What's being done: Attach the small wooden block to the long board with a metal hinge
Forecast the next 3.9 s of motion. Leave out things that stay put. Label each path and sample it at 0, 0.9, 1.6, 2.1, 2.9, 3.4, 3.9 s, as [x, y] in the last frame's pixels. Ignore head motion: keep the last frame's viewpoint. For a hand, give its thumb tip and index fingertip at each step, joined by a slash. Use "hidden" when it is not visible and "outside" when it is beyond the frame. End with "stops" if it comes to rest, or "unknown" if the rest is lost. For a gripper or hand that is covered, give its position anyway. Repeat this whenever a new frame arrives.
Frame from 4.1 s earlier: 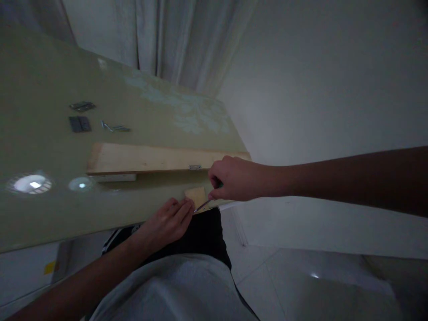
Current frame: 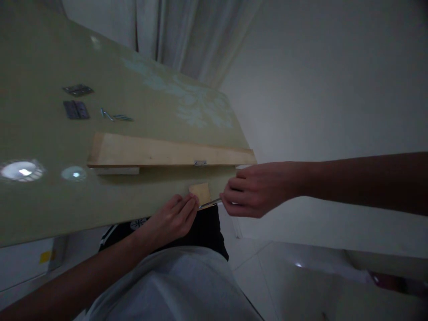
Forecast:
small wooden block with hinge and screws: [201, 194] [201, 194] [200, 195] [201, 194] [201, 196] [200, 198] [217, 257]
green-handled screwdriver: [219, 200] [223, 194] [221, 195] [220, 194] [217, 203] [220, 185] [248, 202]
left hand: [189, 212]/[197, 203] [188, 210]/[197, 203] [188, 210]/[197, 203] [188, 211]/[198, 203] [187, 211]/[197, 203] [186, 208]/[196, 204] [208, 246]/[215, 244]
right hand: [234, 203]/[230, 202] [226, 200]/[234, 200] [224, 198]/[229, 194] [222, 200]/[231, 198] [227, 206]/[224, 198] [211, 190]/[221, 183] [253, 205]/[244, 195]

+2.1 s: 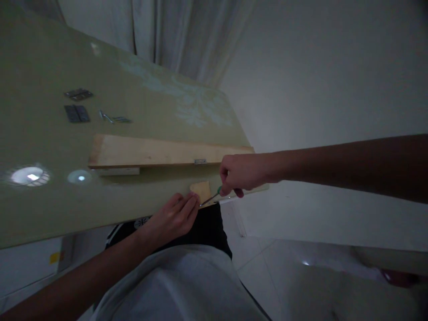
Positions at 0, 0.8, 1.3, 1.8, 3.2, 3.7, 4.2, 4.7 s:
small wooden block with hinge and screws: [201, 193] [201, 194] [201, 196] [218, 253] [178, 275] [173, 267] [186, 259] [191, 247]
green-handled screwdriver: [220, 191] [217, 200] [219, 183] [248, 198] [211, 269] [214, 267] [222, 249] [221, 243]
left hand: [189, 209]/[198, 202] [188, 209]/[198, 202] [187, 206]/[197, 202] [209, 242]/[215, 240] [194, 247]/[189, 233] [195, 229]/[188, 233] [205, 224]/[196, 225] [210, 218]/[199, 220]
right hand: [221, 197]/[231, 195] [227, 202]/[223, 195] [210, 188]/[221, 181] [252, 201]/[244, 192] [220, 270]/[201, 280] [217, 269]/[206, 276] [220, 261]/[219, 253] [219, 255]/[213, 236]

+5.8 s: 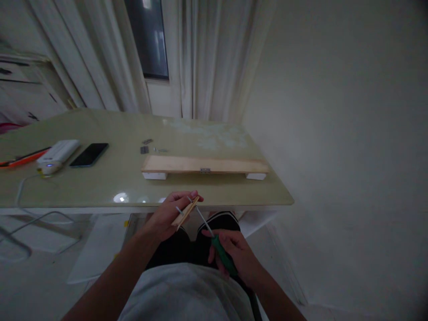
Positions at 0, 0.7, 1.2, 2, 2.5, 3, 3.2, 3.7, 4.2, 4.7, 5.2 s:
small wooden block with hinge and screws: [186, 213] [187, 217] [193, 234] [190, 231] [199, 186] [195, 166] [187, 167] [190, 175] [191, 180] [193, 181] [192, 189]
green-handled screwdriver: [217, 243] [216, 251] [230, 242] [236, 238] [237, 197] [229, 178] [226, 185] [227, 188] [221, 199] [227, 193] [234, 189]
left hand: [198, 191]/[201, 200] [202, 195]/[203, 203] [211, 202]/[213, 216] [207, 197]/[208, 211] [208, 162]/[208, 174] [199, 145]/[200, 157] [197, 145]/[199, 159] [199, 154]/[200, 166] [204, 160]/[201, 173] [204, 161]/[202, 174] [194, 172]/[201, 180]
right hand: [216, 235]/[202, 235] [220, 242]/[200, 253] [231, 245]/[222, 245] [228, 241]/[230, 237] [229, 194]/[235, 196] [229, 180]/[227, 174] [230, 185]/[221, 186] [222, 189]/[224, 195] [210, 202]/[217, 207] [222, 196]/[223, 199] [240, 187]/[240, 185]

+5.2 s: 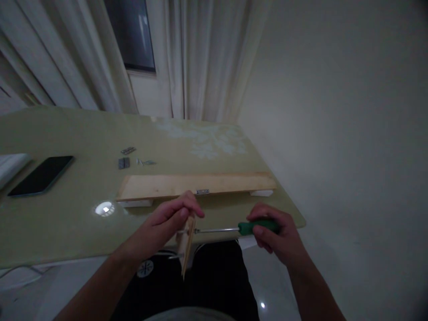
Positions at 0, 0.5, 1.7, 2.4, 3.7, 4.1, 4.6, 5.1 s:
small wooden block with hinge and screws: [187, 243] [201, 249] [206, 230] [205, 229] [207, 239] [202, 222] [202, 232] [207, 242]
green-handled screwdriver: [243, 228] [253, 207] [227, 220] [211, 222] [207, 227] [209, 219] [209, 226] [210, 221]
left hand: [189, 214]/[199, 222] [208, 220]/[213, 231] [197, 250]/[206, 235] [196, 247]/[206, 234] [196, 246]/[204, 236] stops
right hand: [252, 227]/[250, 220] [260, 190]/[267, 187] [225, 215]/[231, 204] [206, 222]/[212, 217] [200, 224]/[201, 219] [198, 225]/[203, 212] [199, 231]/[199, 218] [199, 226]/[202, 218]

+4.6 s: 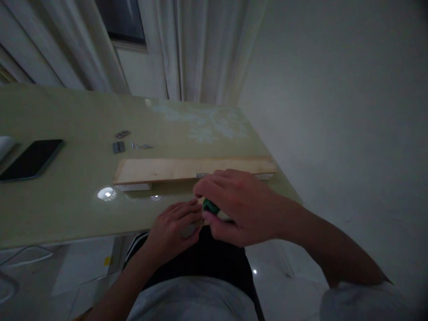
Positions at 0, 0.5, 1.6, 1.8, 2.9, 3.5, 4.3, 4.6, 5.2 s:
small wooden block with hinge and screws: [203, 213] [207, 221] [209, 216] [210, 216] hidden [218, 209] [207, 206] [203, 204] hidden
green-handled screwdriver: [210, 207] [210, 203] [205, 197] [205, 197] [211, 204] [209, 201] [209, 197] [212, 210] [209, 211]
left hand: [196, 225]/[204, 216] [196, 225]/[203, 217] [196, 224]/[197, 226] [198, 226]/[201, 222] [201, 220]/[204, 226] [201, 221]/[206, 223] [201, 220]/[206, 221] stops
right hand: [200, 212]/[199, 200] [200, 207]/[202, 200] [187, 220]/[188, 207] [189, 203]/[196, 190] [196, 208]/[205, 200] [196, 212]/[198, 201] [196, 202]/[203, 191] [203, 216]/[208, 205] [197, 218]/[203, 213]

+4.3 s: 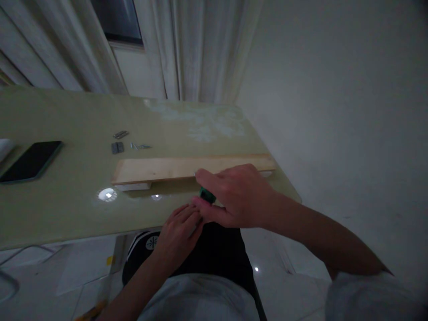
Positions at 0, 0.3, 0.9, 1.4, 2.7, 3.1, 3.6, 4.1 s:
green-handled screwdriver: [207, 195] [210, 208] [207, 209] [203, 209] [207, 198] hidden hidden hidden
right hand: [194, 200]/[201, 190] [200, 213]/[206, 203] [195, 215]/[201, 211] [195, 214]/[197, 208] [193, 202]/[203, 197] [188, 211]/[197, 205] [191, 221]/[195, 214] [194, 217]/[195, 208]

